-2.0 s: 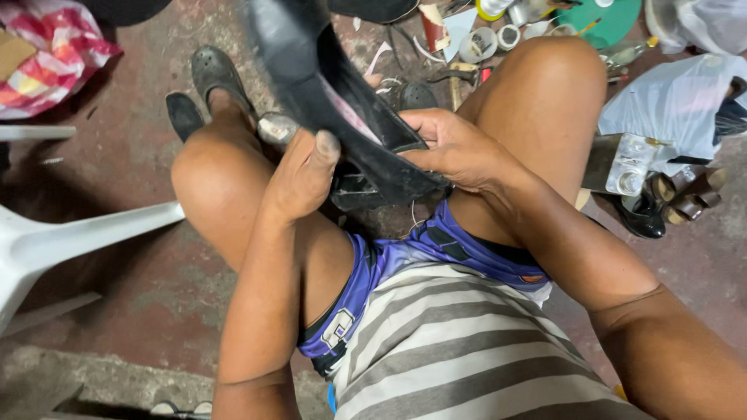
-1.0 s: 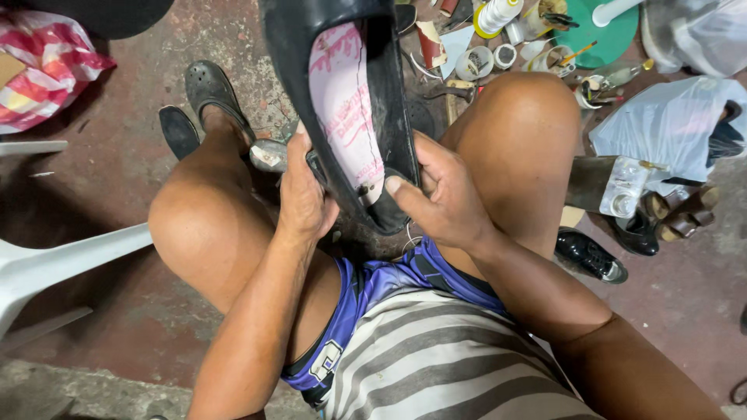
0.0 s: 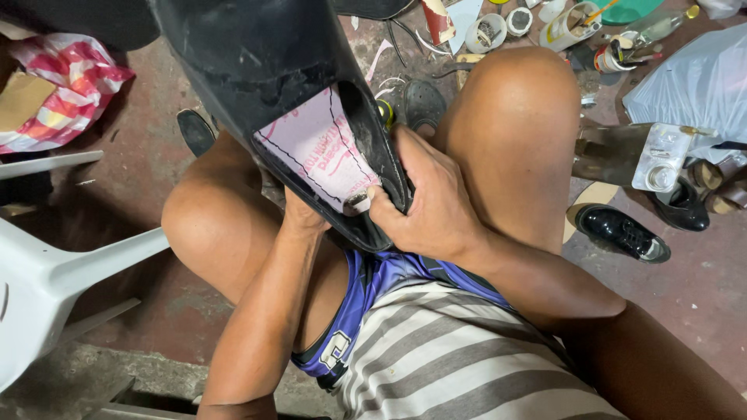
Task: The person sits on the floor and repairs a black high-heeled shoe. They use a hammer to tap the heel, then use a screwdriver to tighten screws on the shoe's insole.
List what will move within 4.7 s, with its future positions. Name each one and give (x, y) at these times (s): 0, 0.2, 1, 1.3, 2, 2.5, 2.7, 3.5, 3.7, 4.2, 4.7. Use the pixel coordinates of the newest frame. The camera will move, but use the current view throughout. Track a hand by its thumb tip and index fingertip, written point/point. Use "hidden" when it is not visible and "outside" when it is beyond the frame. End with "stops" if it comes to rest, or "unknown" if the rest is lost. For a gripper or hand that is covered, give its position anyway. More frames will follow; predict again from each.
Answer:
black high-heeled shoe with pink-printed insole: (292, 105) (262, 120) (301, 236) (312, 32) (284, 85) (132, 198) (39, 317) (231, 303) (235, 311) (218, 312) (218, 312)
black high-heeled shoe with plain pale insole: hidden hidden hidden hidden hidden hidden (335, 269) (335, 269) (335, 269) (324, 263) (297, 287)
left hand: (314, 162)/(335, 125) (313, 169)/(340, 136) (295, 169)/(338, 185) (307, 113)/(341, 98) (309, 124)/(339, 106) (209, 198)/(238, 185) (187, 265)/(213, 256) (267, 304)/(280, 291) (278, 327)/(286, 306) (296, 265)/(273, 268) (243, 284)/(250, 282)
right hand: (376, 184)/(372, 142) (372, 196)/(373, 165) (368, 210)/(387, 192) (370, 161)/(386, 123) (395, 176)/(382, 125) (484, 128)/(496, 116) (507, 118)/(513, 112) (515, 82)/(521, 87) (517, 84)/(522, 90) (515, 92)/(519, 99) (508, 90)/(512, 101)

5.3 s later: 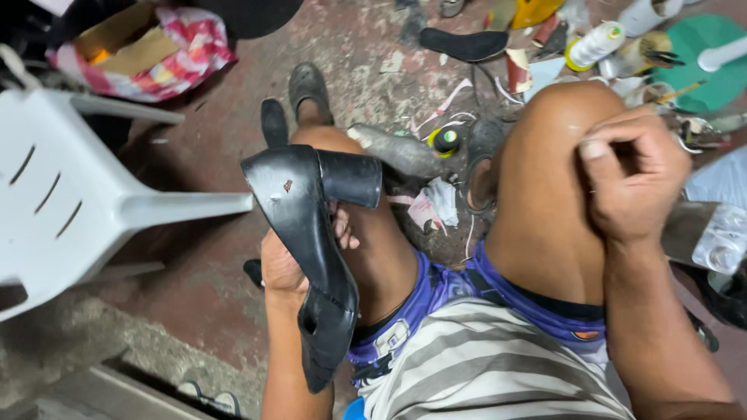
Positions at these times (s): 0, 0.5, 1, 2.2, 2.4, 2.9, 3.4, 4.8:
black high-heeled shoe with plain pale insole: (309, 251) (279, 180) (260, 177) (376, 232) (364, 222) (415, 222) (426, 223) (428, 213)
long-headed metal hammer: hidden (696, 167) (696, 167) (645, 191) (638, 194) (410, 166) (334, 173) (358, 164)
left hand: (301, 211)/(329, 206) (316, 160)/(325, 166) (315, 172)/(312, 181) (392, 167)/(399, 167) (381, 170)/(389, 174) (395, 175)/(399, 170) (395, 176)/(400, 172) (391, 170)/(399, 166)
right hand: (590, 138)/(595, 151) (624, 224)/(617, 225) (559, 258)/(561, 263) (600, 233)/(602, 218) (647, 228)/(660, 210) (516, 269)/(531, 225) (475, 251)/(486, 214) (458, 231)/(467, 210)

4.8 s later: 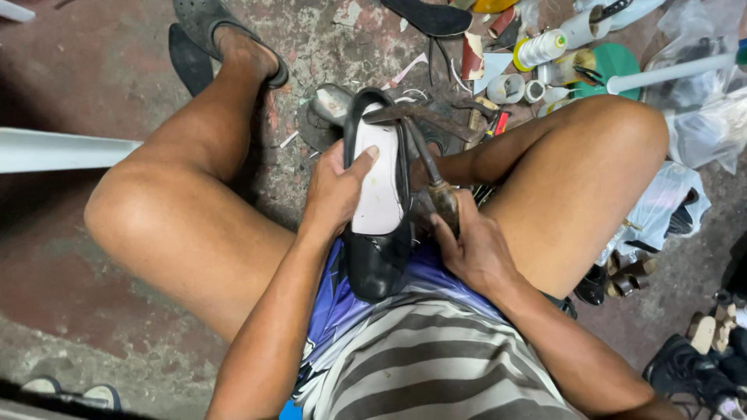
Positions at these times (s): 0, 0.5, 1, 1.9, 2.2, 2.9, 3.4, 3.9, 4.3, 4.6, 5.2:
black high-heeled shoe with plain pale insole: (377, 194) (390, 202) (387, 200) (387, 196) (395, 194) (385, 202) (362, 192) (354, 190) (315, 144) (347, 135) (379, 150)
long-headed metal hammer: (427, 157) (432, 171) (435, 174) (483, 189) (455, 169) (640, 166) hidden hidden hidden hidden hidden
left hand: (378, 151)/(383, 147) (388, 156)/(382, 151) (383, 157)/(379, 158) (382, 153)/(372, 156) (389, 153)/(374, 152) (378, 161)/(371, 164) (369, 126)/(359, 156) (367, 139)/(380, 163) (364, 131)/(370, 143) (349, 125)/(353, 134) (357, 113)/(352, 116)
right hand: (437, 222)/(447, 201) (441, 230)/(450, 206) (442, 226)/(453, 207) (465, 243)/(472, 221) (452, 229)/(460, 209) (562, 237)/(565, 225) (549, 240)/(559, 240) (481, 254)/(480, 248) (473, 265)/(463, 265) (479, 260)/(470, 267) (452, 221)/(449, 225)

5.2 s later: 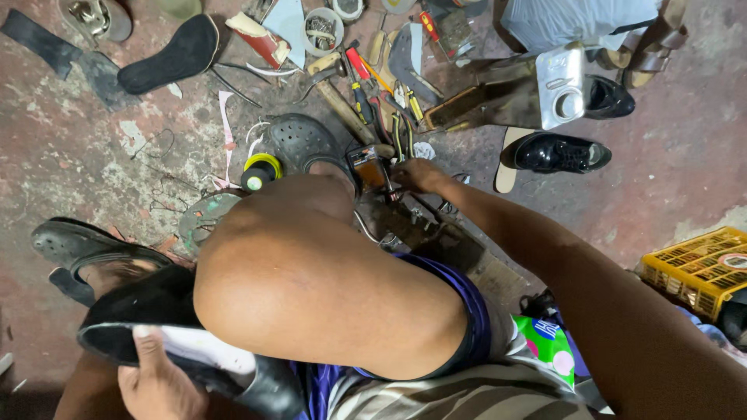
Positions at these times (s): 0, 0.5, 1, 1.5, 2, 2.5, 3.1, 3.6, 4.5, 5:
black high-heeled shoe with plain pale insole: (187, 348) (244, 304) (241, 283) (199, 323) (194, 321) (267, 355) outside outside stops
orange and clear plastic pack of screws: (369, 170) hidden hidden hidden hidden (368, 125) (261, 293) (227, 419) (180, 410) outside
left hand: (148, 326)/(158, 314) (198, 273)/(203, 273) (190, 273)/(196, 270) (151, 306)/(168, 279) (147, 309)/(165, 275) (173, 365)/(183, 343) outside outside/(126, 398) outside/(140, 380) outside/(112, 379)
right hand: (393, 179)/(398, 179) (395, 152)/(411, 154) (388, 162)/(399, 159) (387, 164)/(394, 159) (384, 174)/(387, 166) (373, 143)/(374, 131) (315, 315)/(282, 253) (287, 384)/(257, 340) (216, 347)/(195, 303) (218, 396)/(188, 336)

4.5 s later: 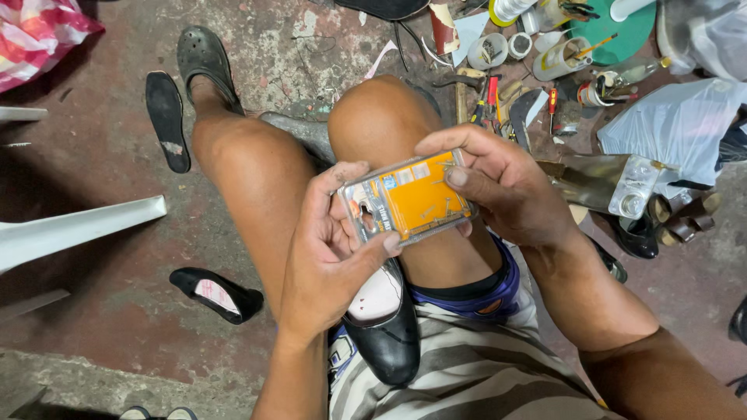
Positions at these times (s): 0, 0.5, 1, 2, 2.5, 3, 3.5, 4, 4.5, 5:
orange and clear plastic pack of screws: (409, 199) (409, 202) (406, 210) (406, 203) (415, 188) (405, 184) (398, 195) (408, 187) (399, 193) (407, 194)
left hand: (393, 239)/(363, 173) (396, 239)/(347, 160) (396, 250)/(348, 189) (384, 244)/(346, 221) (393, 234)/(380, 214) (391, 217)/(377, 202) (377, 227)/(370, 217) (313, 238)/(308, 223) (386, 230)/(373, 209) (387, 231)/(380, 215)
right hand: (454, 175)/(426, 150) (462, 198)/(441, 157) (451, 194)/(432, 157) (418, 219)/(421, 167) (433, 204)/(440, 158) (429, 199)/(432, 154) (418, 207)/(427, 163) (431, 197)/(439, 153) (420, 217)/(424, 162) (418, 225)/(425, 168)

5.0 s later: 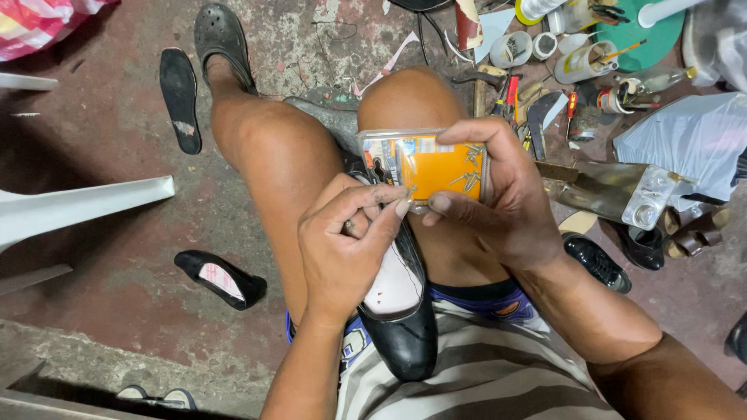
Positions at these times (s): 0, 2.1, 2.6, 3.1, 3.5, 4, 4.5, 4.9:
black high-heeled shoe with plain pale insole: (396, 292) (396, 292) (396, 292) (398, 229) (394, 251) (325, 325) (361, 342) (352, 310)
orange and clear plastic pack of screws: (424, 169) (541, 125) (507, 112) stops
wooden-handled screwdriver: hidden (486, 186) (483, 176) (487, 165) (569, 175) (439, 237) (454, 223) (498, 265)
right hand: (437, 199)/(448, 141) (560, 131)/(556, 127) (477, 164)/(487, 156) (485, 164)/(486, 159) (569, 174)/(545, 171) (412, 282)/(421, 247) (429, 216)/(407, 209) (481, 267)/(481, 233)

